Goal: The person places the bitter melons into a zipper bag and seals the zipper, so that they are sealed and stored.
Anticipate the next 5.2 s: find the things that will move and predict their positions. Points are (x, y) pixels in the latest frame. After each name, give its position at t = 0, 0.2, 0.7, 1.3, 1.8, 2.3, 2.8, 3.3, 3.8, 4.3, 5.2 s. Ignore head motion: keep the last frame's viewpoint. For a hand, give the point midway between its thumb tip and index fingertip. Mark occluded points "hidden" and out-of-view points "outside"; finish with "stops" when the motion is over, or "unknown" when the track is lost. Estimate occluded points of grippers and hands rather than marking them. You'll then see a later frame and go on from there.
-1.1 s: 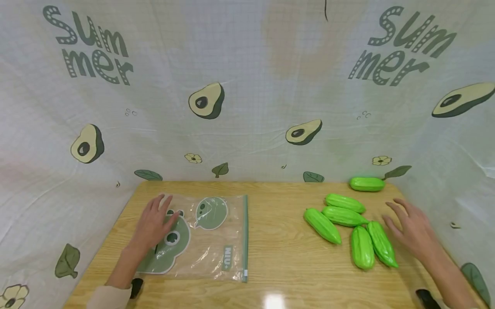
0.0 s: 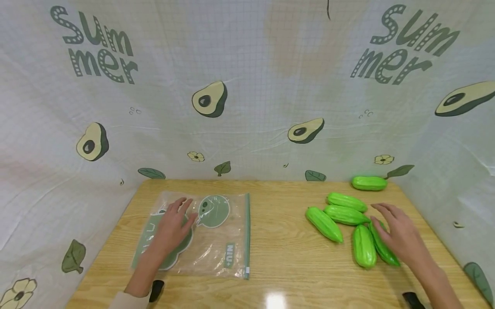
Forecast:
left hand: (193, 209) (197, 210) (206, 212) (217, 213) (227, 215) (236, 216) (243, 220) (247, 224) (252, 233) (246, 235) (251, 235)
right hand: (378, 215) (374, 215) (362, 218) (349, 218) (336, 220) (323, 223) (312, 226) (303, 229) (297, 232) (291, 234) (278, 236)

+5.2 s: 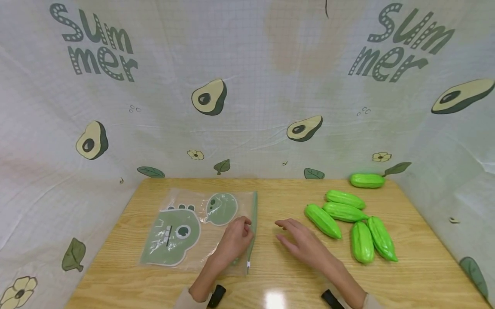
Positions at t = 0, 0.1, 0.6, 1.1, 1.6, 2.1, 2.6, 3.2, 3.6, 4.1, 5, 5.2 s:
clear zipper bag with green dinosaur print: (203, 229) (205, 229) (211, 228) (213, 227) (215, 227) stops
right hand: (278, 233) (276, 232) (269, 231) (264, 228) (265, 226) (268, 224) (271, 223) (272, 224) (273, 224) (274, 225) (297, 219) (304, 219)

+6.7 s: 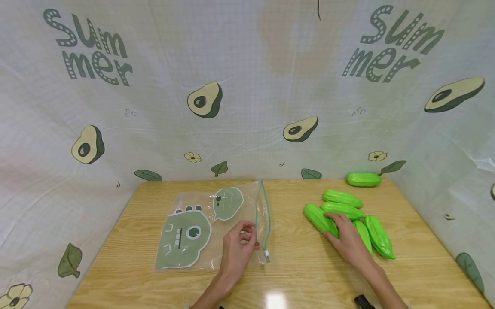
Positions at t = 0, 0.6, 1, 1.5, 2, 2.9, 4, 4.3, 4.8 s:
green bitter melon: (321, 221) (318, 220) (313, 217) (301, 214) (291, 212) (273, 214) (260, 216) (258, 216) (252, 215)
right hand: (328, 226) (327, 226) (321, 222) (309, 220) (300, 219) (280, 221) (268, 222) stops

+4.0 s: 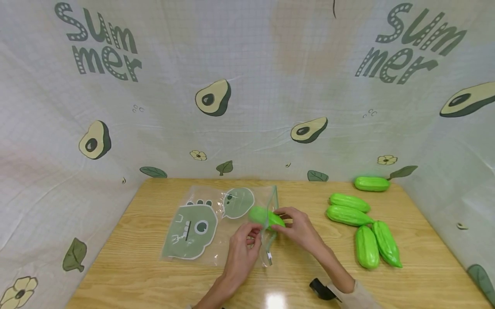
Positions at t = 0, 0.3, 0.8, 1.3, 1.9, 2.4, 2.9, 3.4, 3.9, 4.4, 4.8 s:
green bitter melon: (267, 217) (264, 217) (259, 216) (254, 216) (249, 217) (246, 218) (242, 219) stops
right hand: (274, 223) (271, 223) (271, 221) (268, 222) (269, 222) (262, 222) (259, 221) (258, 222) (268, 224) (274, 222) (282, 219)

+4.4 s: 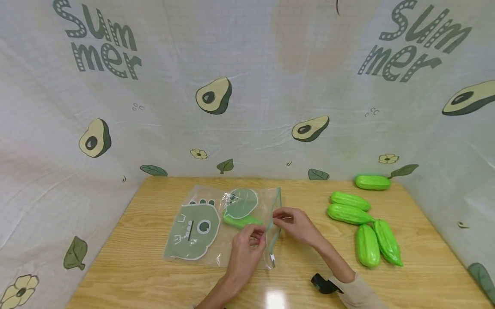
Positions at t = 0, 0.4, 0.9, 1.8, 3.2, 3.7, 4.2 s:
right hand: (275, 220) (283, 218) (297, 217) (330, 218) (364, 234) (367, 237) (367, 238)

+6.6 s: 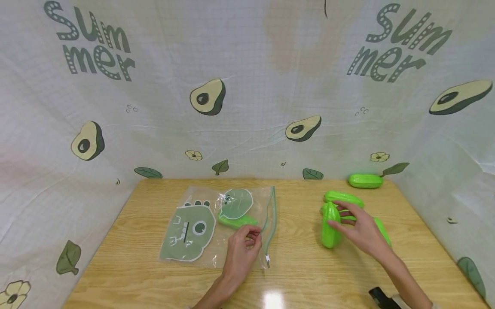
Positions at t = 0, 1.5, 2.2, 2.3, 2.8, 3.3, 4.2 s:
green bitter melon: (331, 225) (298, 211) (285, 208) (283, 208) (276, 207) (270, 209) (263, 213)
right hand: (334, 213) (311, 207) (298, 205) (296, 205) (290, 205) (284, 207) (277, 210)

